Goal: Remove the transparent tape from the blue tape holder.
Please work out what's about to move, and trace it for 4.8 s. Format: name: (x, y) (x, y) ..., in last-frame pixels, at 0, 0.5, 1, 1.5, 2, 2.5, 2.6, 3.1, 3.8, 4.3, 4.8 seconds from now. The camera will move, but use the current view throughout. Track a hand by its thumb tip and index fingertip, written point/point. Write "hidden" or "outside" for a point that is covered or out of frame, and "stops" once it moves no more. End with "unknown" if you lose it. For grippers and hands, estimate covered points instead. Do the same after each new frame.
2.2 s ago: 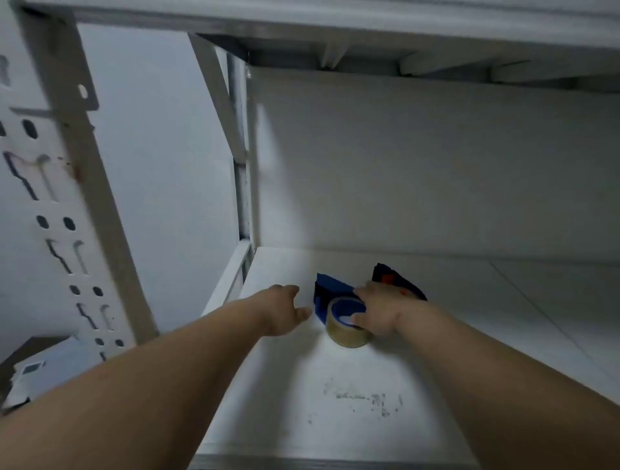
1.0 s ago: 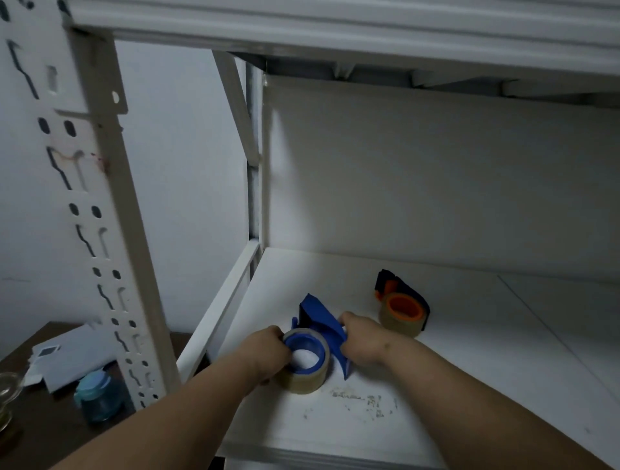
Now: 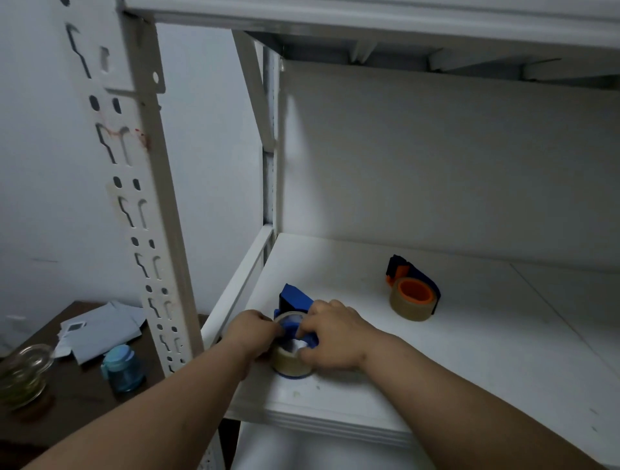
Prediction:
blue tape dispenser: (294, 315) (306, 300) (312, 311) (312, 304) (309, 299) (321, 277) (327, 265) (332, 275) (339, 249) (335, 239) (343, 254)
brownish transparent tape roll: (293, 349) (302, 311) (316, 293) (317, 287) (308, 285) (328, 283) (338, 282) (348, 288) (328, 278) (322, 271) (311, 283)
left hand: (282, 331)/(278, 331) (280, 320)/(298, 324) (284, 310)/(298, 312) (281, 306)/(298, 306) (288, 300)/(304, 304) (310, 272)/(305, 284) (318, 271)/(309, 282) (317, 271)/(315, 280) (316, 244)/(329, 262) (311, 243)/(325, 252) (305, 250)/(316, 266)
right hand: (296, 351)/(295, 338) (309, 319)/(316, 320) (323, 292)/(324, 295) (326, 284)/(324, 286) (318, 286)/(321, 286) (335, 272)/(334, 275) (343, 268)/(339, 269) (352, 257)/(349, 267) (358, 249)/(342, 257) (353, 244)/(340, 241) (364, 251)/(350, 252)

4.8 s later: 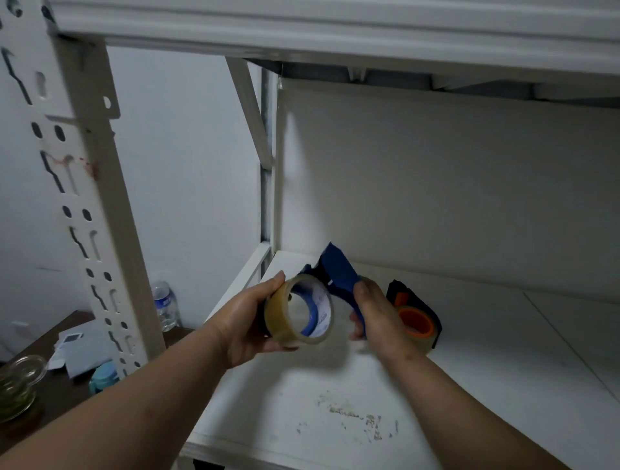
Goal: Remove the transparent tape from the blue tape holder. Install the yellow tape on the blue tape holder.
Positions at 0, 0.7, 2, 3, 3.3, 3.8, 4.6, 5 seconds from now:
blue tape dispenser: (331, 283) (297, 298) (295, 291) (609, 436) outside outside outside outside
brownish transparent tape roll: (298, 311) (292, 310) (342, 307) (347, 306) stops
left hand: (288, 279)/(302, 294) (278, 283)/(294, 301) (274, 306)/(273, 305) (581, 435)/(566, 434) outside outside outside outside
right hand: (354, 280)/(341, 280) (296, 325)/(310, 335) (342, 302)/(338, 298) outside outside outside outside outside

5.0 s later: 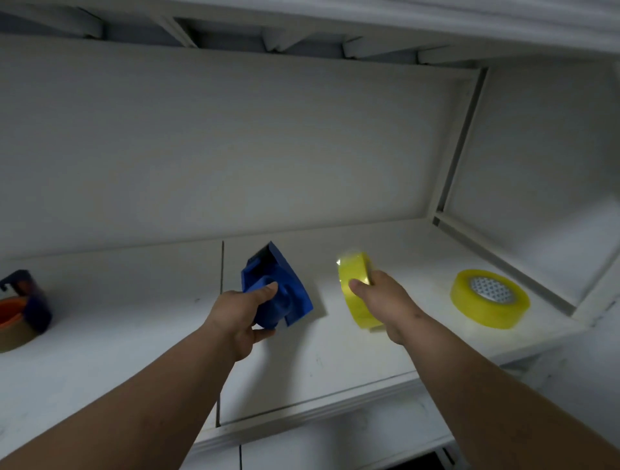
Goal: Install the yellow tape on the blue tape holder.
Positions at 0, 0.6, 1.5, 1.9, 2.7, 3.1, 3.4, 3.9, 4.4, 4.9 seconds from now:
blue tape dispenser: (275, 288) (129, 293) outside outside outside outside outside outside outside outside
yellow tape roll: (360, 290) (162, 306) outside outside outside outside outside outside outside outside
left hand: (277, 289)/(266, 291) (107, 294)/(118, 295) outside outside outside outside outside outside outside outside
right hand: (352, 278)/(358, 271) (156, 297)/(157, 299) outside outside outside outside outside outside outside outside

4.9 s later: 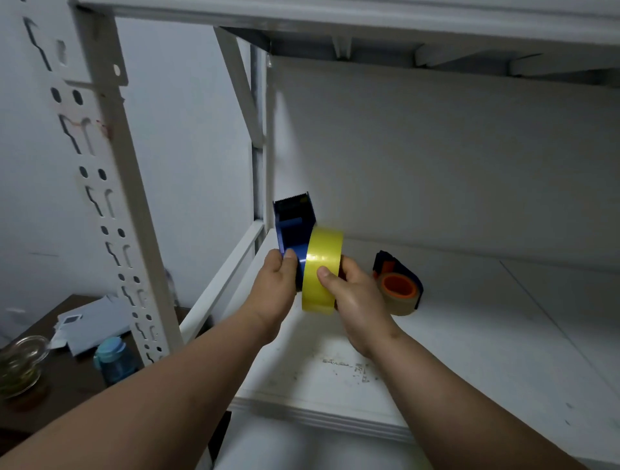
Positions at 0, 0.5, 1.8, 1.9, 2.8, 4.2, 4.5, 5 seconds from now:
blue tape dispenser: (294, 235) (286, 248) (323, 254) (311, 250) (291, 263) stops
yellow tape roll: (323, 269) (310, 281) (318, 290) (314, 286) (294, 297) (299, 302) stops
left hand: (292, 249)/(298, 265) (317, 261)/(317, 265) (319, 263)/(322, 272) (321, 265)/(321, 273) (306, 294)/(300, 293) (297, 273)/(283, 296) (298, 278)/(291, 295) (299, 293)/(295, 290)
right hand: (317, 266)/(314, 259) (305, 276)/(307, 287) (357, 255)/(357, 272) (327, 268)/(325, 283) (295, 302)/(295, 292) (298, 258)/(302, 247) (300, 261)/(300, 262) (293, 265)/(303, 270)

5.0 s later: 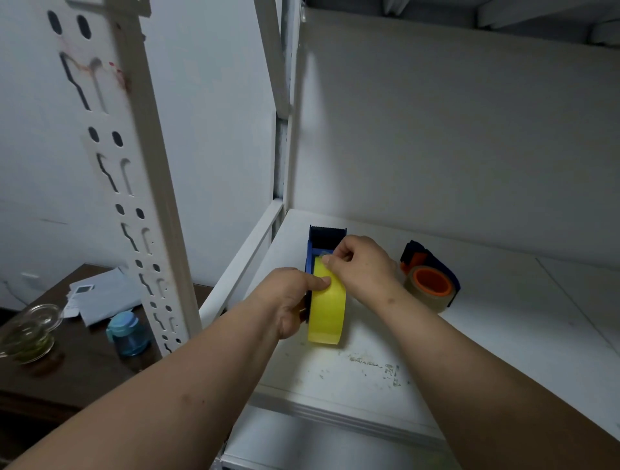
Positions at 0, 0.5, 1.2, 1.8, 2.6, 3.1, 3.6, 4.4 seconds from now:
blue tape dispenser: (322, 254) (298, 260) (301, 255) (312, 251) (321, 245) (321, 245) (327, 244) (334, 250)
left hand: (330, 286)/(325, 282) (330, 276)/(308, 269) (319, 268)/(302, 271) (339, 295)/(322, 274) (339, 282)/(329, 264) (338, 271)/(332, 263) (335, 257)/(331, 271) (334, 269)/(333, 272)
right hand: (324, 254)/(335, 261) (333, 253)/(334, 257) (323, 247)/(329, 255) (327, 245)/(335, 253) (338, 243)/(347, 251) (344, 241)/(352, 246) (354, 241)/(355, 234) (345, 206)/(348, 218)

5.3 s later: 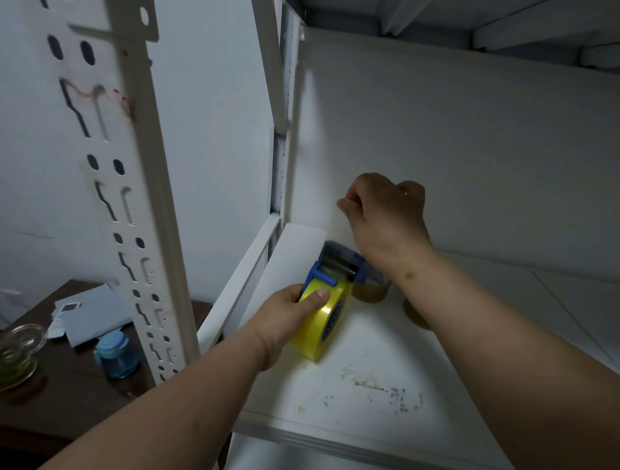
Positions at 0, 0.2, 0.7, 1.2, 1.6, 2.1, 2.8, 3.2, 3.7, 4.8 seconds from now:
blue tape dispenser: (334, 274) (333, 277) (329, 284) (321, 288) (314, 298) (312, 306) (309, 312) (309, 307) (318, 305) (308, 267)
yellow tape roll: (321, 317) (322, 320) (316, 327) (308, 332) (305, 338) (302, 345) (301, 351) (301, 348) (316, 344) (299, 287)
left hand: (328, 288)/(328, 294) (325, 281)/(324, 294) (313, 306)/(315, 307) (308, 318)/(313, 312) (304, 326)/(315, 318) (302, 334)/(313, 323) (300, 340)/(311, 330) (298, 333)/(304, 321) (286, 296)/(303, 313) (302, 306)/(294, 281)
right hand: (346, 193)/(354, 206) (347, 187)/(359, 200) (359, 204)/(367, 215) (330, 250)/(338, 258) (323, 266)/(324, 283) (336, 248)/(323, 257) (332, 248)/(301, 262) (338, 261)/(310, 276) (322, 339)/(330, 298) (317, 284)/(325, 276)

